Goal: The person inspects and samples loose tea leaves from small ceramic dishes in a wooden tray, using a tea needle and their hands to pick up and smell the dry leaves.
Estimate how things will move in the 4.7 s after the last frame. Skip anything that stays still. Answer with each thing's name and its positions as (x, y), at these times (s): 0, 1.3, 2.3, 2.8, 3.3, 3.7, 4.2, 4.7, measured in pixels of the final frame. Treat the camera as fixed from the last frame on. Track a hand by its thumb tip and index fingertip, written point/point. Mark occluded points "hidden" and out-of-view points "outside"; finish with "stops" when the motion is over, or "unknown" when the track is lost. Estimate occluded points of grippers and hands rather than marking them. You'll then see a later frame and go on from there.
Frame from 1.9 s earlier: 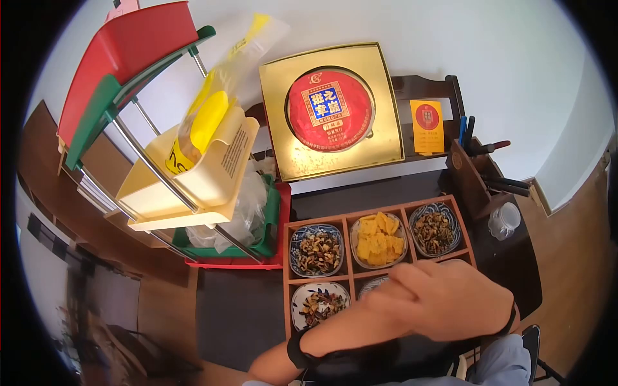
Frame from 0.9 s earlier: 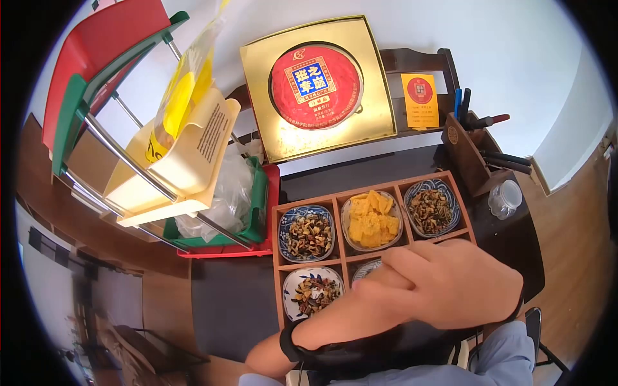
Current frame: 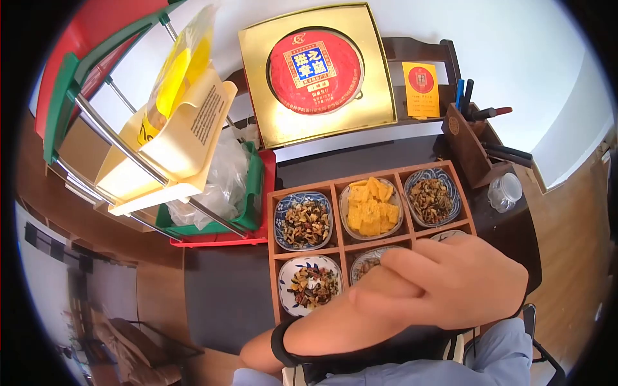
left hand: (417, 300)/(428, 286) (391, 298)/(398, 282) (377, 291)/(387, 282) (384, 284)/(394, 275) (393, 283)/(402, 274) (391, 291)/(402, 280) (377, 302)/(389, 290) (379, 295)/(392, 282)
right hand: (409, 294)/(362, 283) (383, 328)/(323, 290) (378, 300)/(325, 277) (391, 298)/(344, 272) (400, 292)/(357, 259) (394, 310)/(359, 279) (388, 326)/(350, 291) (385, 316)/(350, 285)

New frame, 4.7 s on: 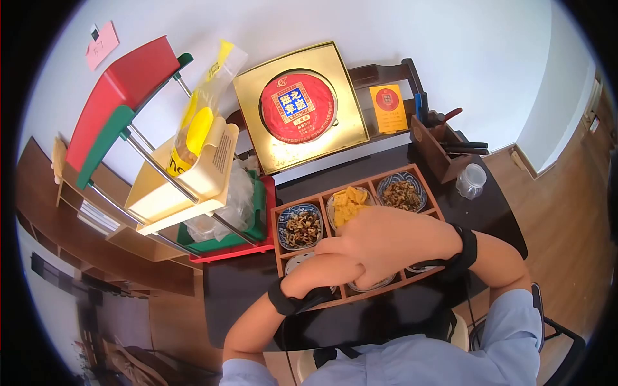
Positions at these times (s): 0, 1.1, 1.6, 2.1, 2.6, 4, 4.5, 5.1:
small dark stick-like tea needle: hidden hidden hidden hidden hidden (418, 243) (429, 237) (425, 240)
left hand: (360, 272)/(371, 263) (352, 277)/(365, 267) (353, 277)/(366, 266) (345, 278)/(358, 266) (360, 268)/(372, 257) (342, 251)/(350, 233) (367, 282)/(379, 268) (375, 262)/(384, 252)
right hand: (359, 276)/(329, 254) (352, 286)/(318, 260) (350, 286)/(319, 260) (352, 279)/(312, 256) (353, 276)/(313, 254) (418, 231)/(420, 219) (426, 228)/(432, 217) (421, 235)/(428, 226)

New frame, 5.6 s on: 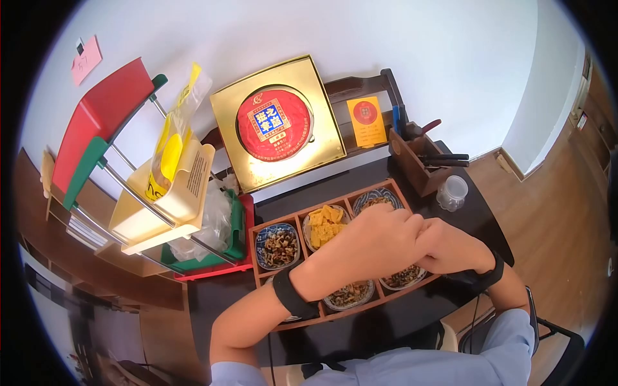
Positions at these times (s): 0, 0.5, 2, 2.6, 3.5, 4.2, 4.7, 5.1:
left hand: (419, 247)/(425, 228) (416, 250)/(429, 233) (431, 236)/(443, 218) (425, 227)/(438, 210) (427, 229)/(437, 213) (424, 237)/(435, 221) (429, 246)/(438, 230) (420, 246)/(430, 231)
right hand: (405, 262)/(396, 253) (408, 269)/(402, 259) (418, 252)/(411, 242) (412, 245)/(405, 233) (415, 247)/(408, 237) (416, 255)/(408, 247) (415, 265)/(409, 255) (407, 264)/(403, 254)

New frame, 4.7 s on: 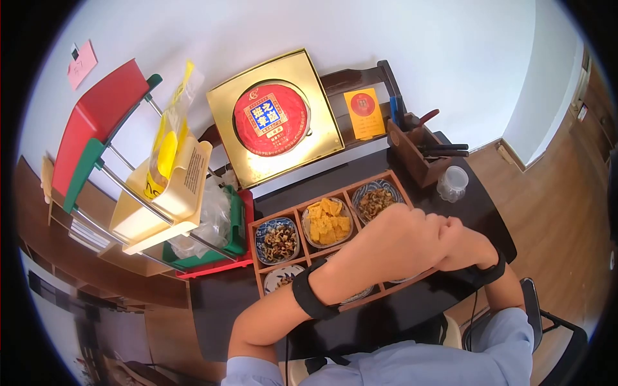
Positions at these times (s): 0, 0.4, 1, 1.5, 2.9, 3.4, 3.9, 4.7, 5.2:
left hand: (429, 238)/(437, 222) (420, 238)/(429, 222) (415, 207)/(427, 185) (388, 174)/(390, 161) (386, 177)/(386, 161) (390, 186)/(393, 166) (384, 170)/(394, 147) (368, 173)/(368, 158) (362, 176)/(362, 167)
right hand: (415, 258)/(409, 248) (407, 257)/(403, 246) (402, 227)/(392, 215) (379, 184)/(375, 181) (377, 189)/(367, 185) (383, 204)/(371, 196) (381, 190)/(372, 181) (364, 187)/(358, 178) (362, 191)/(361, 184)

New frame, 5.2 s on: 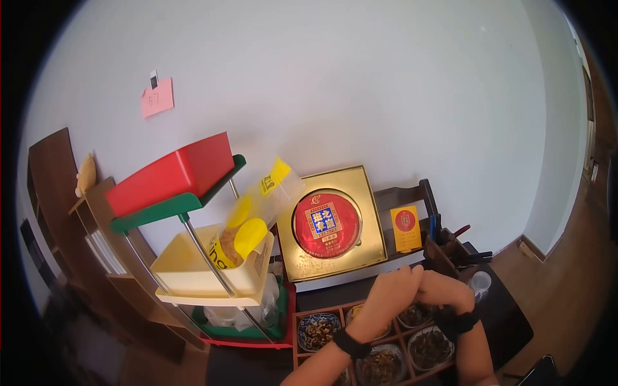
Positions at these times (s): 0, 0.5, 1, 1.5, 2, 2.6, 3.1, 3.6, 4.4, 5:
left hand: (408, 282)/(409, 275) (416, 280)/(418, 271) (419, 276)/(420, 270) (414, 280)/(418, 270) (414, 278)/(417, 271) (417, 274)/(421, 267) (396, 298)/(405, 280) (360, 312)/(369, 298) (371, 328)/(376, 319) (371, 327)/(370, 322)
right hand: (407, 294)/(405, 289) (410, 291)/(407, 282) (414, 287)/(412, 280) (410, 283)/(409, 277) (413, 287)/(413, 280) (416, 285)/(417, 280) (409, 300)/(408, 293) (412, 280)/(417, 274) (416, 274)/(421, 268) (419, 283)/(423, 278)

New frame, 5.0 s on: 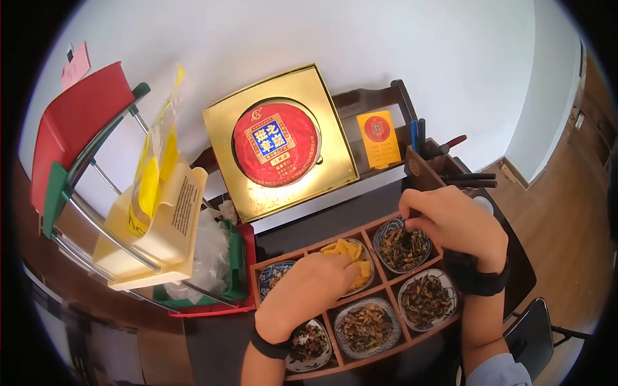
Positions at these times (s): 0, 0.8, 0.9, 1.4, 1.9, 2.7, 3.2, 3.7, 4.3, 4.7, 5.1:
left hand: (347, 283)/(345, 276) (346, 268)/(346, 261) (346, 264)/(344, 257) (346, 262)/(343, 258) (348, 263)/(344, 258) (345, 265)/(340, 262) (337, 269)/(338, 263) stops

